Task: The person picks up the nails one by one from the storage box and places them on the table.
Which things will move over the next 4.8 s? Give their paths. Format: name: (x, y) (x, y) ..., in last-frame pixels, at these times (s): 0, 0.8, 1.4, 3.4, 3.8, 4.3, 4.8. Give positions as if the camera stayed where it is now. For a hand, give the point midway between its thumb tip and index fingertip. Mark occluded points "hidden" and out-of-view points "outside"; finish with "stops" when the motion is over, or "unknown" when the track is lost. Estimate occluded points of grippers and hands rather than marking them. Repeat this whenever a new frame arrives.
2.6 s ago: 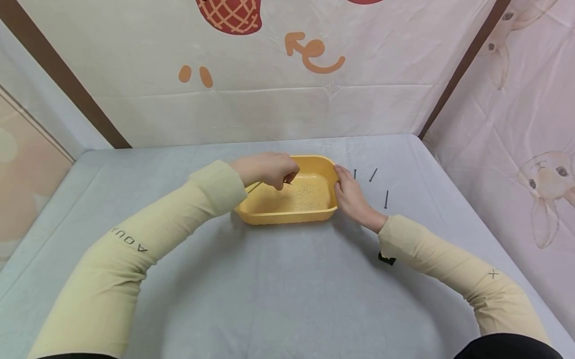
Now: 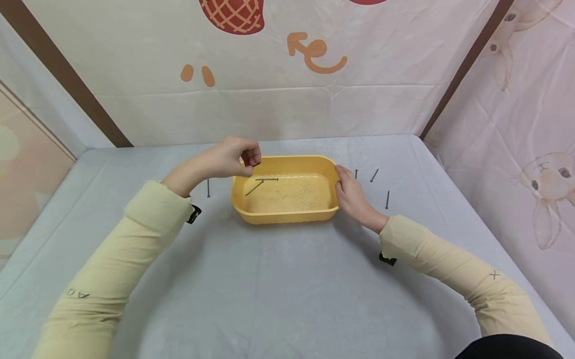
long dark nail: (252, 168) (227, 173) (210, 179) (190, 198) (188, 203) stops
left hand: (241, 167) (221, 169) (204, 175) (184, 194) (182, 198) (180, 199) (186, 187)

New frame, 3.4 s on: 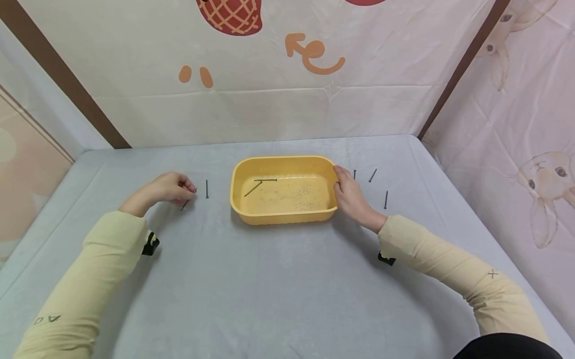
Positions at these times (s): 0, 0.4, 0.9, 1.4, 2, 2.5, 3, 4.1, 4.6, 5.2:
left hand: (183, 195) (180, 199) (179, 201) (184, 189) (201, 173) (214, 164) (231, 162) (259, 159) (268, 160) (270, 166)

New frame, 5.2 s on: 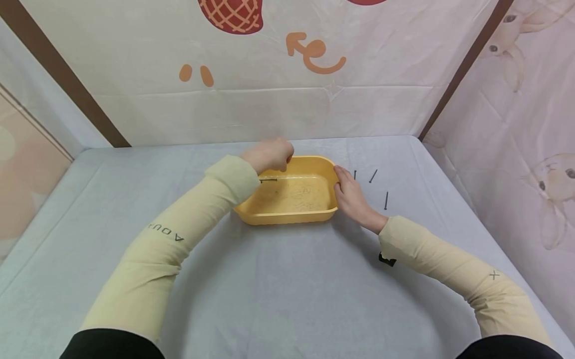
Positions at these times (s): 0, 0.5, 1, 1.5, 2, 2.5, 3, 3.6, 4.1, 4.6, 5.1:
left hand: (271, 165) (269, 170) (271, 172) (270, 173) (270, 175) (270, 174) (267, 178) (267, 173) (268, 174) (266, 178) (261, 182)

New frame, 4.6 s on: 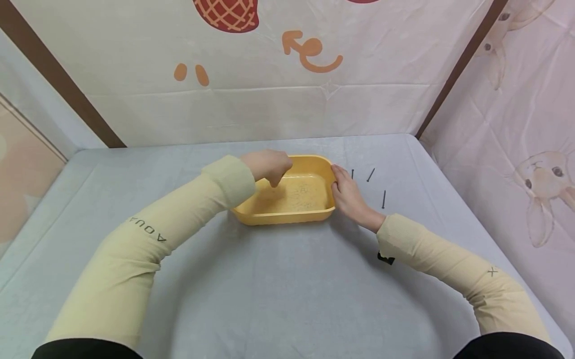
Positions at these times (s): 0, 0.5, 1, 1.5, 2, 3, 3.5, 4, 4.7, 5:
long dark nail: hidden hidden hidden hidden hidden hidden (213, 194) (204, 203) (201, 210) (200, 213)
left hand: (263, 178) (259, 182) (255, 179) (252, 177) (245, 177) (218, 184) (209, 191) (199, 199) (197, 206) (195, 208)

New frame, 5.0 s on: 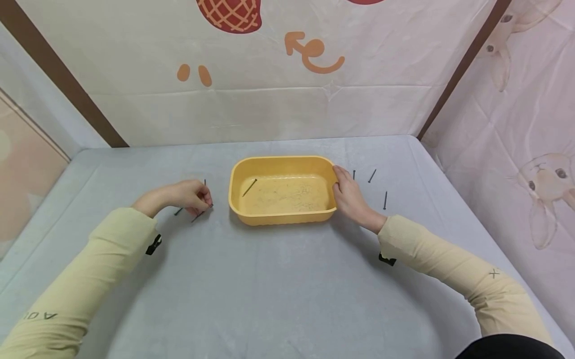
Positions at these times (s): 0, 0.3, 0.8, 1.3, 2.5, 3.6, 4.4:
left hand: (197, 208) (197, 210) (196, 210) (205, 189) (234, 165) (246, 164) (246, 172)

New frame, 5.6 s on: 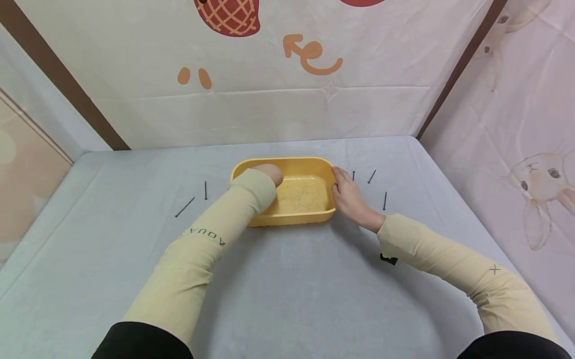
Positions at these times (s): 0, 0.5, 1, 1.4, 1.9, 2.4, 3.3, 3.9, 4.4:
long dark nail: hidden hidden hidden hidden hidden hidden hidden (277, 165) (259, 166)
left hand: (262, 185) (265, 188) (265, 183) (263, 181) (264, 166) (267, 160) (267, 169) (261, 171) (242, 171)

